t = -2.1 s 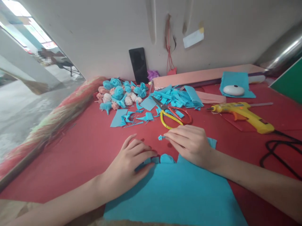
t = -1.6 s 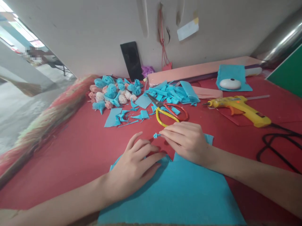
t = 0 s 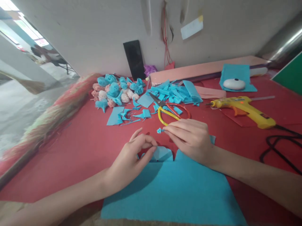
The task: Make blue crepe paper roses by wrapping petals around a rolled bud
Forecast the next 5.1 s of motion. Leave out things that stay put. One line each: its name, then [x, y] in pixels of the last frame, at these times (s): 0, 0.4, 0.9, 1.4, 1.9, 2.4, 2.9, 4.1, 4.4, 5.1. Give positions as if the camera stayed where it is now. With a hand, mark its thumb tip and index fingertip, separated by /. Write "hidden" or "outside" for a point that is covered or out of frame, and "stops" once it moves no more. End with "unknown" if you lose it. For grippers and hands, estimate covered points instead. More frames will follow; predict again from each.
blue crepe paper rose bud on wire stem: [159, 131] [174, 114] [186, 141] [201, 148] [197, 128] [188, 118] [188, 115] [180, 128] [180, 130] [181, 131]
blue crepe paper petal: [161, 154] [159, 140] [177, 119] [196, 131] [191, 126] [184, 117] [180, 117] [177, 125] [179, 127] [181, 126]
left hand: [153, 147]/[156, 150] [156, 138]/[154, 133] [174, 122]/[179, 116] unknown
right hand: [166, 130]/[163, 131] [173, 119]/[172, 123] unknown

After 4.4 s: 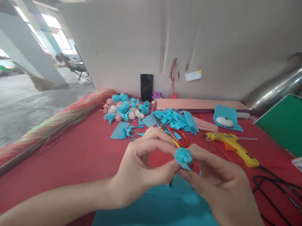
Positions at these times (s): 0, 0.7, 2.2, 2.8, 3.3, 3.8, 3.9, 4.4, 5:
blue crepe paper rose bud on wire stem: [184, 157] [186, 158] [184, 165] [183, 170] [185, 170] [185, 172] [184, 171] [184, 183] [182, 187]
blue crepe paper petal: [182, 154] [185, 154] [181, 164] [177, 168] [178, 165] [179, 167] [179, 166] [179, 171] [179, 175]
left hand: [183, 164]/[183, 168] [184, 163]/[187, 166] [167, 148]/[175, 158] [165, 154]/[169, 161] [164, 162]/[166, 171] [178, 162]/[170, 180] [185, 176]/[172, 182] [172, 173]/[180, 180] [182, 198]/[178, 188]
right hand: [171, 169]/[176, 161] [179, 165]/[182, 156] [178, 171]/[181, 185] [178, 176]/[180, 184] [177, 175]/[181, 185] [177, 176]/[185, 190] [177, 176]/[182, 186] [181, 182]/[183, 180] [185, 174]/[187, 189]

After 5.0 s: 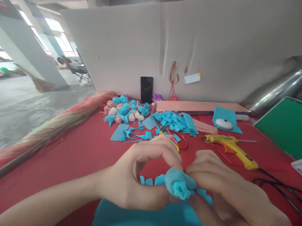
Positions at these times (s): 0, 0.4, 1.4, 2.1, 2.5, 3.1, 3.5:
blue crepe paper rose bud on wire stem: [180, 189] [173, 178] [165, 166] [163, 167] [165, 168] [167, 163] [172, 156]
blue crepe paper petal: [177, 177] [176, 169] [171, 163] [168, 167] [172, 168] [173, 164] [177, 158]
left hand: [180, 200]/[176, 190] [179, 185]/[178, 181] [169, 177]/[173, 173] [165, 175]/[170, 173] [165, 178]/[172, 172] [169, 171]/[170, 165] [179, 163]/[175, 158]
right hand: [183, 176]/[185, 190] [182, 173]/[180, 182] [178, 169]/[178, 176] [180, 173]/[174, 174] [182, 168]/[177, 177] [180, 165]/[175, 169] [184, 159]/[177, 161]

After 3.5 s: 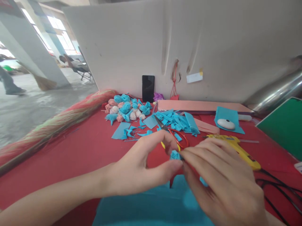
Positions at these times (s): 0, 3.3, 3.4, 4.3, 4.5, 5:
blue crepe paper rose bud on wire stem: [175, 155] [179, 172] [179, 170] [175, 163] [172, 169] [173, 165]
blue crepe paper petal: [179, 156] [185, 180] [185, 179] [183, 167] [179, 168] [179, 167]
left hand: [181, 162]/[177, 157] [182, 175]/[180, 189] [188, 187]/[184, 193] [167, 154]/[180, 157] [174, 155]/[180, 163] [177, 177]/[180, 173]

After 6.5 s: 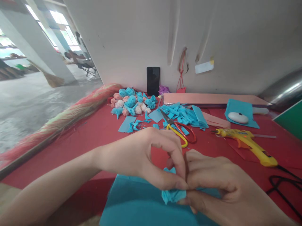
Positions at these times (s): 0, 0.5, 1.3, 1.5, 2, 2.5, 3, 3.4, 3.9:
blue crepe paper rose bud on wire stem: [168, 195] [193, 151] [192, 152] [192, 152] [192, 152] [191, 153] [190, 155] [189, 158] [192, 156]
blue crepe paper petal: [178, 195] [205, 157] [203, 163] [203, 163] [203, 163] [202, 165] [198, 167] [197, 170] [198, 169]
left hand: [184, 193]/[178, 187] [195, 157]/[200, 144] [197, 165]/[205, 155] [198, 163]/[205, 157] [194, 160]/[206, 162] [198, 166]/[208, 160] [195, 163]/[205, 160] [198, 166]/[208, 160] [199, 179]/[210, 161]
right hand: [166, 194]/[178, 216] [191, 161]/[195, 180] [186, 163]/[194, 187] [189, 163]/[192, 186] [187, 162]/[190, 176] [186, 165]/[193, 184] [180, 170]/[183, 176] [179, 170]/[180, 160] [182, 168]/[184, 174]

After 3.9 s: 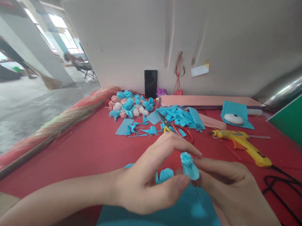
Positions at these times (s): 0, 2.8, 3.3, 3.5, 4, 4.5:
blue crepe paper rose bud on wire stem: [186, 159] [187, 159] [189, 163] [188, 163] [189, 166] [187, 194]
blue crepe paper petal: [192, 171] [192, 165] [196, 171] [194, 171] [197, 169] [191, 187]
right hand: [176, 171]/[178, 177] [185, 177]/[181, 169] unknown

